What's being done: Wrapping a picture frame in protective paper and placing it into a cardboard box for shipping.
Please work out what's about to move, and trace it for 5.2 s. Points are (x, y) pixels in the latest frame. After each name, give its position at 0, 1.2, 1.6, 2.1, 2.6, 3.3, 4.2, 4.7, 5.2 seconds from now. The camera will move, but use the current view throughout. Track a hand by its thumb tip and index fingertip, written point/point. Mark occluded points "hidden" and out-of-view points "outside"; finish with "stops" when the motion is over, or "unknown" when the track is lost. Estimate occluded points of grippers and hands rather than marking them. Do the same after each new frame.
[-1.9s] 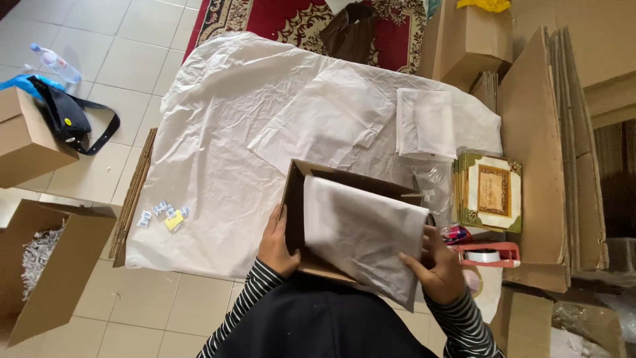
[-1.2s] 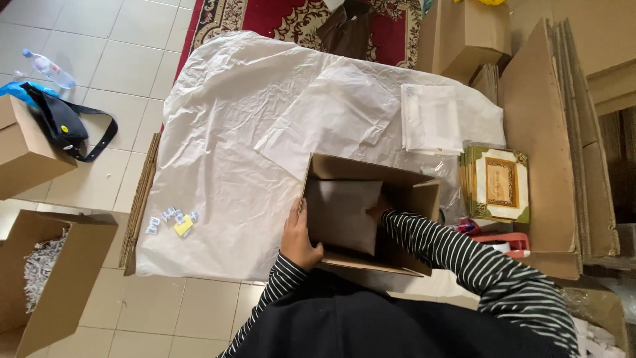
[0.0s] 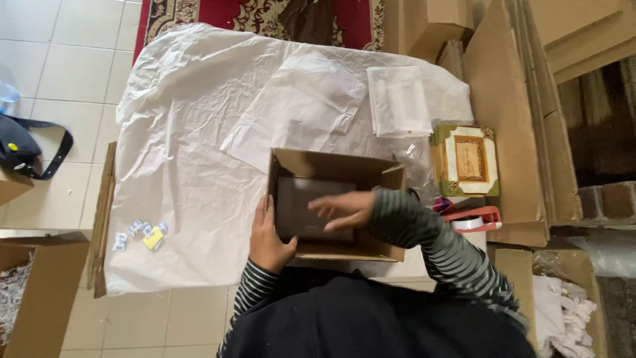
open cardboard box: (336, 205) (332, 209) (332, 210) (332, 209) (333, 206) (335, 210) (297, 214) (323, 205) (336, 209)
paper-wrapped picture frame: (399, 100) (399, 100) (399, 100) (403, 99) (402, 97) (422, 83) (366, 212) (347, 219) (318, 210)
right hand: (326, 229)/(307, 206) (413, 125)/(407, 132) (409, 123)/(404, 134) (415, 116)/(417, 129) (413, 110)/(423, 123) (439, 105)/(451, 105) (401, 218)/(412, 181) (375, 234)/(385, 201) (334, 206)/(341, 197)

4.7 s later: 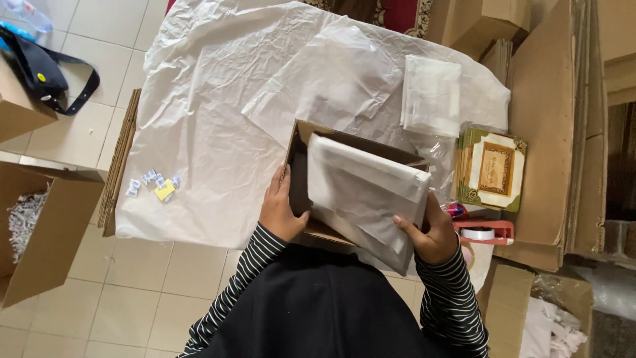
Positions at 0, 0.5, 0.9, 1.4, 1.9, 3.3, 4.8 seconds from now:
open cardboard box: (343, 181) (355, 187) (356, 186) (358, 188) (359, 185) (339, 193) (349, 191)
paper-wrapped picture frame: (366, 199) (334, 186) (339, 192) (331, 190) (329, 190) (315, 190) (315, 190)
paper-wrapped picture frame: (431, 94) (431, 94) (431, 94) (431, 94) (431, 94) (430, 96) (503, 69)
right hand: (393, 218)/(410, 187) (351, 185)/(360, 177) (356, 188)/(366, 172) (348, 186)/(366, 174) (339, 188)/(343, 177) (428, 123)/(422, 132) (489, 131)/(496, 125)

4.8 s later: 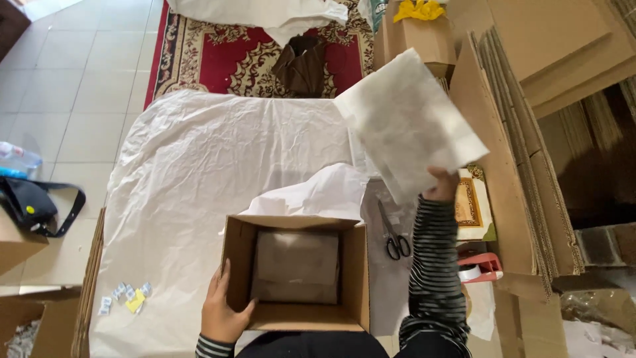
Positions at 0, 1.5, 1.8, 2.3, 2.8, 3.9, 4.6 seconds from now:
open cardboard box: (295, 273) (258, 282) (254, 280) (291, 276) (297, 275) (292, 272) (292, 275)
paper-wrapped picture frame: (409, 124) (332, 273) (309, 285) (283, 269) (307, 261) (297, 269) (297, 269)
left hand: (254, 298)/(226, 259) (244, 313)/(223, 266) (239, 315)/(221, 266) (240, 314)/(223, 264) (244, 314)/(226, 264) (241, 309)/(223, 261) (243, 302)/(223, 258)
right hand: (423, 178)/(424, 173) (386, 284)/(393, 256) (339, 290)/(347, 263) (301, 265)/(303, 254) (331, 261)/(346, 241) (358, 197)/(354, 188) (385, 171)/(383, 175)

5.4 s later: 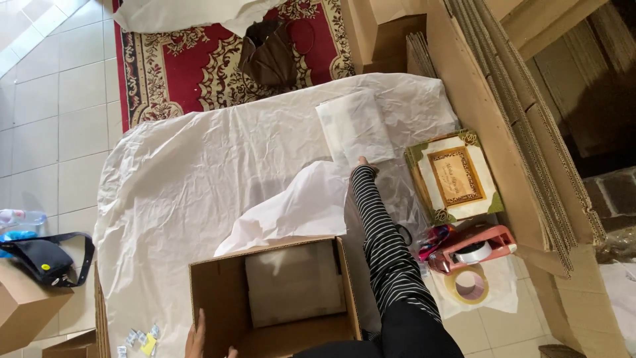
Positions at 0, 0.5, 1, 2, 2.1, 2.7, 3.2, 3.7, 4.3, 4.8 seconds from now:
open cardboard box: (273, 301) (276, 303) (276, 299) (278, 292) (278, 295) (282, 300) (268, 319) (260, 323) (272, 312) (276, 315)
paper-wrapped picture frame: (355, 128) (357, 127) (359, 126) (358, 122) (358, 123) (356, 130) (313, 267) (261, 341) (285, 284) (294, 281)
left hand: (234, 351)/(200, 311) (236, 350)/(201, 310) (236, 344)/(200, 307) (237, 338)/(205, 302) (236, 337)/(203, 301) (237, 341)/(204, 302) (236, 354)/(204, 312) outside/(196, 316) stops
right hand: (358, 157)/(371, 168) (366, 150)/(375, 158) (371, 142)/(384, 147) (372, 129)/(381, 139) (372, 130)/(380, 140) (399, 150)/(404, 145) (366, 270)/(367, 238) (278, 333)/(272, 307) (287, 270)/(302, 245) (304, 270)/(323, 244)

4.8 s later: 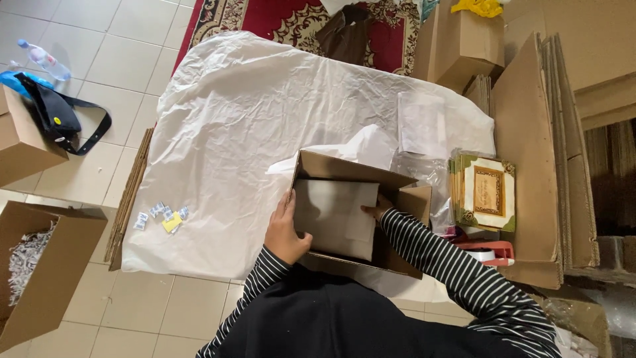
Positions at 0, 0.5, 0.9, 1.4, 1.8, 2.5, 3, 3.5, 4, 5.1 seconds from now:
open cardboard box: (360, 214) (365, 213) (353, 211) (346, 215) (339, 221) (337, 218) (337, 216) (337, 217) (343, 215) (350, 217)
paper-wrapped picture frame: (422, 123) (422, 123) (422, 123) (422, 123) (422, 123) (430, 119) (430, 116) (430, 115) (439, 97) (385, 213)
left hand: (305, 237)/(295, 191) (307, 236)/(297, 189) (304, 236)/(294, 190) (300, 231)/(288, 188) (297, 236)/(286, 192) (295, 234)/(286, 190) (294, 233)/(284, 190) (293, 234)/(281, 192) (299, 232)/(290, 188) (304, 235)/(292, 189)
right hand: (355, 207)/(371, 197) (363, 211)/(381, 204) (369, 187)/(362, 177) (454, 143)/(451, 144) (422, 160)/(441, 154) (411, 158)/(437, 145) (419, 147)/(436, 143) (427, 138)/(435, 142) (437, 120)/(436, 122) (406, 209)/(393, 187)

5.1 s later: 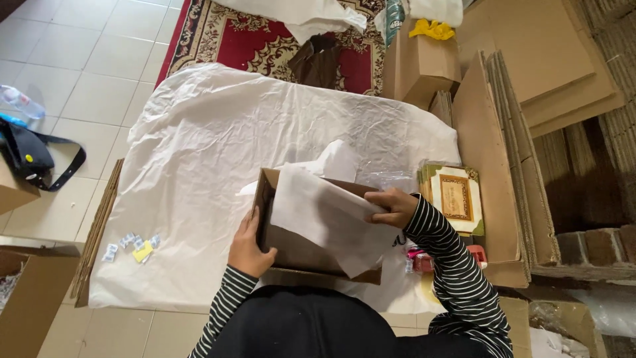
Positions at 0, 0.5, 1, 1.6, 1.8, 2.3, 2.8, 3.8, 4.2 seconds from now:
paper-wrapped picture frame: (333, 217) (307, 240) (303, 236) (294, 240) stops
left hand: (272, 250)/(258, 205) (269, 253)/(257, 209) (270, 252)/(257, 210) (268, 255)/(255, 211) (268, 255)/(254, 209) (273, 258)/(256, 205) (260, 254)/(250, 206) (247, 253)/(252, 205) (247, 250)/(252, 204)
right hand: (368, 217)/(354, 197) (334, 223)/(324, 214) (328, 220)/(334, 210) (324, 216)/(325, 200) (346, 227)/(347, 205) (366, 246)/(378, 219) (328, 255)/(330, 238) (317, 218)/(324, 187) (296, 179)/(308, 174)

